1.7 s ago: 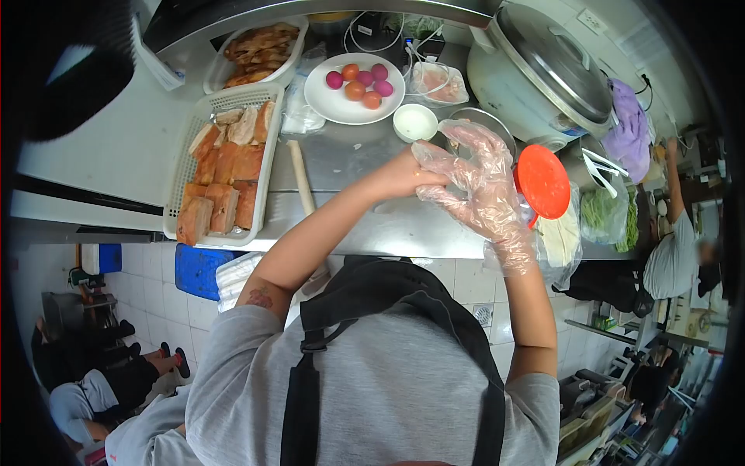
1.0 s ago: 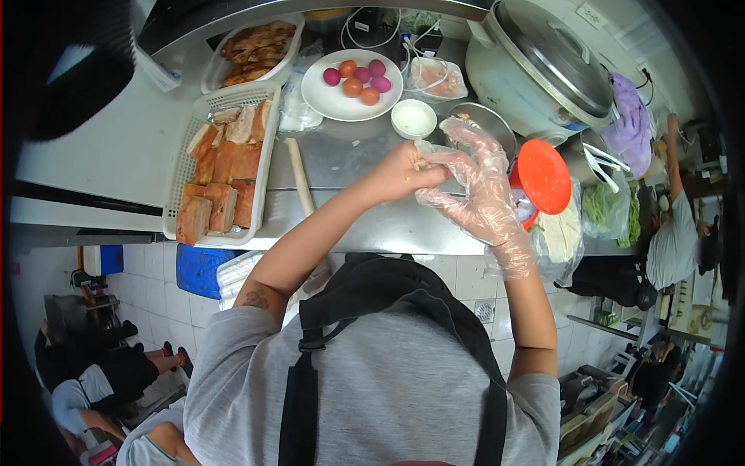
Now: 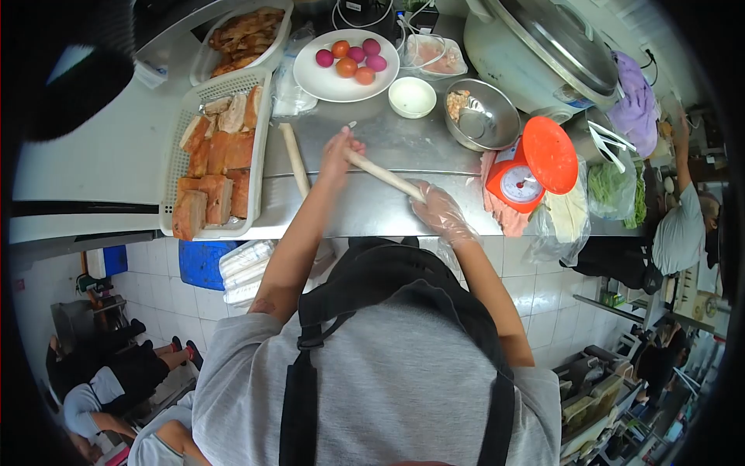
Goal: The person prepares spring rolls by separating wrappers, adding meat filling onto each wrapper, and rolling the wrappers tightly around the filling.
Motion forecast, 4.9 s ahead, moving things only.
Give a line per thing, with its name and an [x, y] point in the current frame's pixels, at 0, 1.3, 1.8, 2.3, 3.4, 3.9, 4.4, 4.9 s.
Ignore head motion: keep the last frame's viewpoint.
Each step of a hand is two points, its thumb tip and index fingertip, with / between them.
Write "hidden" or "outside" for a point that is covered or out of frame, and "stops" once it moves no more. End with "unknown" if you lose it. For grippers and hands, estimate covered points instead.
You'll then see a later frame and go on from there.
rolled spring roll: [385, 176] [363, 168] [348, 164] [341, 141] [316, 155] stops
stack of white wrappers: [567, 214] [567, 214] [567, 214] [567, 214] [567, 214] [582, 192] [614, 190] [630, 205]
clear plastic bag: [559, 236] [559, 236] [559, 236] [559, 236] [565, 216] [569, 213] [567, 229] [567, 229]
left hand: [350, 130]/[350, 134] [428, 178]/[424, 167] [413, 164]/[409, 159] [329, 90]/[334, 99] [545, 229]/[558, 220] [564, 195]/[560, 182] [599, 190]/[592, 154] [631, 202]/[626, 186]
right hand: [413, 201]/[414, 186] [417, 181]/[420, 176] [391, 169]/[398, 158] [331, 164]/[342, 130] [561, 220]/[562, 217] [572, 214]/[574, 207] [634, 194]/[627, 186] [648, 202]/[641, 197]

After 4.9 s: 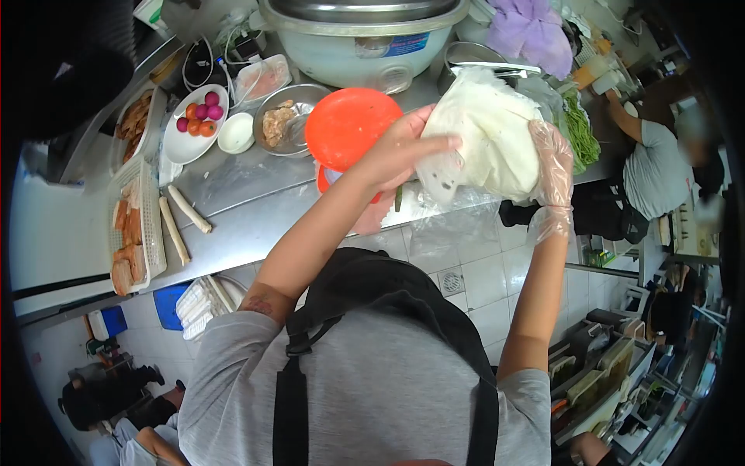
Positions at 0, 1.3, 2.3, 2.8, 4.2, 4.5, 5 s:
stack of white wrappers: [484, 140] [285, 202] [394, 176] [395, 184] stops
thin round wrapper: hidden [270, 206] [264, 201] [265, 203] [260, 205] [261, 205] [252, 203]
left hand: [459, 136]/[461, 115] [232, 197]/[241, 203] [211, 194]/[217, 200] [209, 195]/[212, 194] [210, 238]/[214, 233] [211, 238]/[212, 230] [214, 240]/[220, 224]
right hand: [531, 123]/[524, 121] [239, 222]/[250, 204] [422, 177]/[422, 157] [299, 145]/[308, 136] [276, 234]/[266, 223] [254, 254]/[258, 241] [255, 239]/[260, 226]

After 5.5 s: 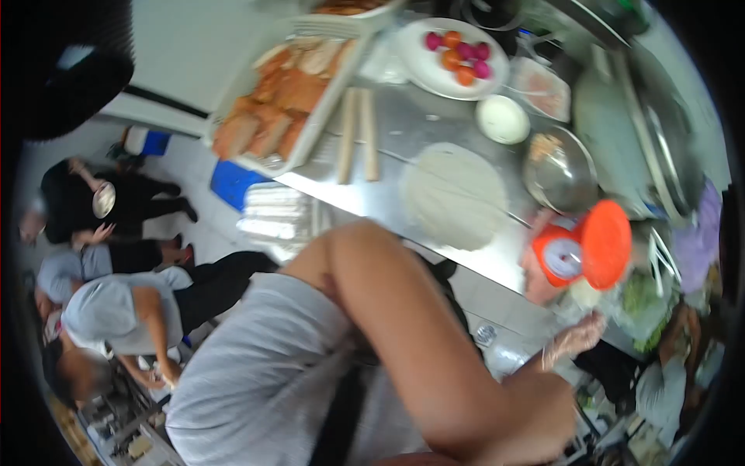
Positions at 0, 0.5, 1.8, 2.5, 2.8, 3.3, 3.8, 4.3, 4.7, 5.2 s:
stack of white wrappers: [584, 294] [589, 282] hidden [600, 293] [589, 275] [639, 327] [629, 388] [637, 314] [561, 248] [505, 195]
thin round wrapper: [454, 196] [454, 196] [451, 199] [453, 158] [558, 179] [489, 176] [617, 302] [611, 299] stops
clear plastic bag: [579, 303] [597, 298] [587, 307] [587, 307] [597, 301] [589, 314] stops
left hand: [515, 448]/[518, 432] [468, 244]/[481, 225] [428, 168]/[428, 145] [458, 153]/[458, 145] [631, 235]/[636, 213] [541, 176]/[536, 156] [653, 315]/[664, 298] [666, 305]/[664, 296] [617, 282]/[610, 275] [454, 187]/[475, 191]
right hand: [586, 295]/[588, 287] [590, 283]/[598, 285] [629, 237]/[638, 223] [624, 289]/[634, 290] [593, 273]/[602, 276] [645, 340]/[648, 318] [625, 411]/[638, 384] [627, 371]/[639, 360] [580, 296]/[627, 254] [533, 239]/[537, 240]

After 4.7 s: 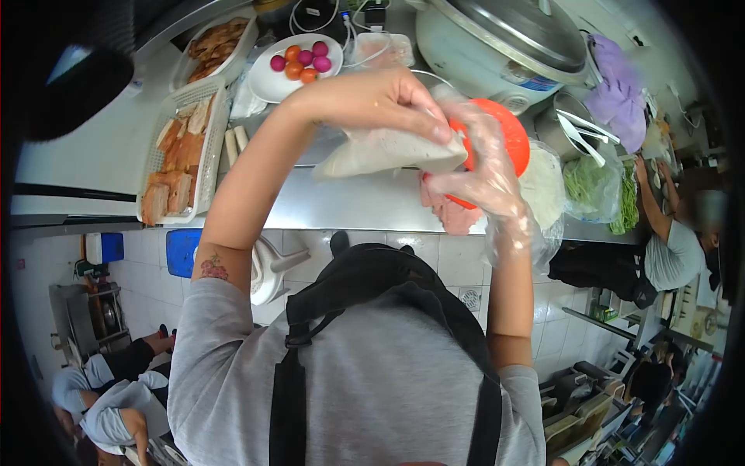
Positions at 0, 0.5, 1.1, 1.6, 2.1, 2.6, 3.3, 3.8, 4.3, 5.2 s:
stack of white wrappers: [392, 153] [365, 150] [348, 170] [384, 212] [529, 304] [552, 306] [520, 218] stops
thin round wrapper: [541, 184] [541, 184] [541, 184] [541, 184] [544, 185] [546, 170] [451, 155] [330, 164] [323, 181] [335, 181]
left hand: [436, 135]/[436, 137] [301, 162]/[317, 156] [310, 208]/[318, 200] [364, 196]/[371, 189] [537, 231]/[544, 225] [563, 189]/[559, 193] [469, 116]/[470, 124] [316, 161]/[312, 134] [323, 206]/[303, 172] [384, 121]/[372, 98]
right hand: [425, 178]/[444, 109] [398, 170]/[399, 167] [352, 215]/[358, 205] [360, 213]/[371, 191] [547, 294]/[538, 294] [576, 298]/[570, 298] [451, 193]/[441, 152] [371, 169]/[382, 156] [371, 159]/[376, 154] [387, 90]/[394, 98]

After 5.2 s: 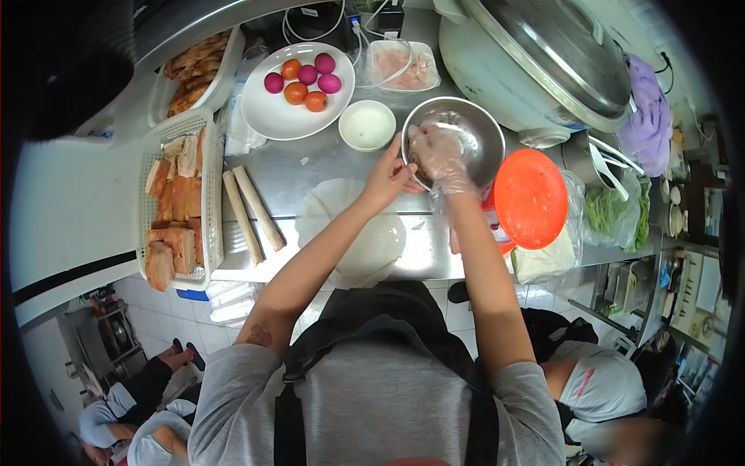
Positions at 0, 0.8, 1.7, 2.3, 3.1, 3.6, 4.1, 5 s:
minced meat filling: [420, 144] [537, 186] [533, 220] [530, 209] [521, 193] [513, 193] [522, 197] [520, 186]
left hand: [413, 168]/[396, 133] [390, 253]/[393, 221] [376, 249]/[377, 221] [400, 264]/[411, 244] [387, 270]/[386, 251] [393, 272]/[390, 253] [374, 261]/[371, 243] [337, 270]/[334, 252]
right hand: [416, 128]/[422, 134] [529, 169]/[535, 165] [437, 206]/[438, 195] [513, 214]/[537, 200] [524, 205]/[530, 196] [535, 202]/[530, 189] [544, 214]/[544, 205] [547, 183]/[543, 156]

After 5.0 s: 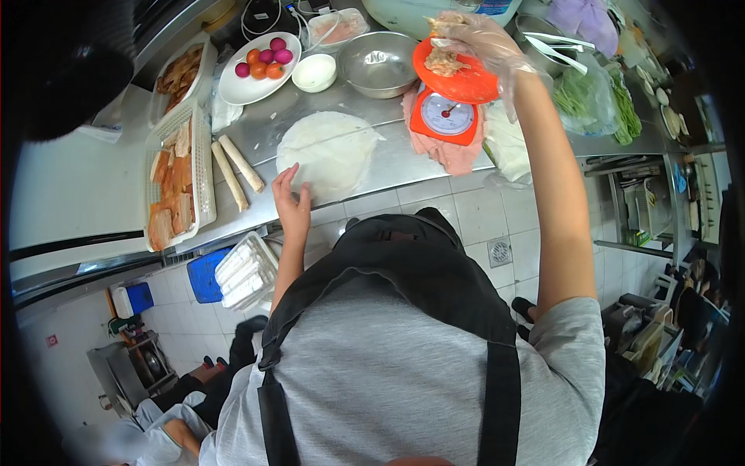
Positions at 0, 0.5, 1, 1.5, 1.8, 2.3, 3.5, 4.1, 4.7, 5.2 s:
minced meat filling: [442, 61] [442, 61] [444, 61] [444, 61] [444, 61] [442, 65] [309, 157] [312, 156] [301, 155] [299, 162]
small lump of minced meat: [440, 23] [401, 28] [402, 76] stops
left hand: [305, 185]/[297, 166] [291, 191]/[278, 174] [304, 169]/[296, 151] [321, 170]/[317, 153] [335, 168]/[334, 151] [361, 169]/[361, 150] [299, 165]/[295, 144] [294, 166]/[291, 148] [288, 165]/[283, 147] [287, 170]/[289, 153]
right hand: [439, 27]/[439, 22] [389, 15]/[397, 14] [441, 45]/[444, 38] [466, 34]/[469, 41] [468, 36]/[472, 44] [411, 61]/[436, 51] [312, 168]/[304, 149] [320, 163]/[318, 150] [301, 168]/[298, 150] [301, 163]/[304, 155]

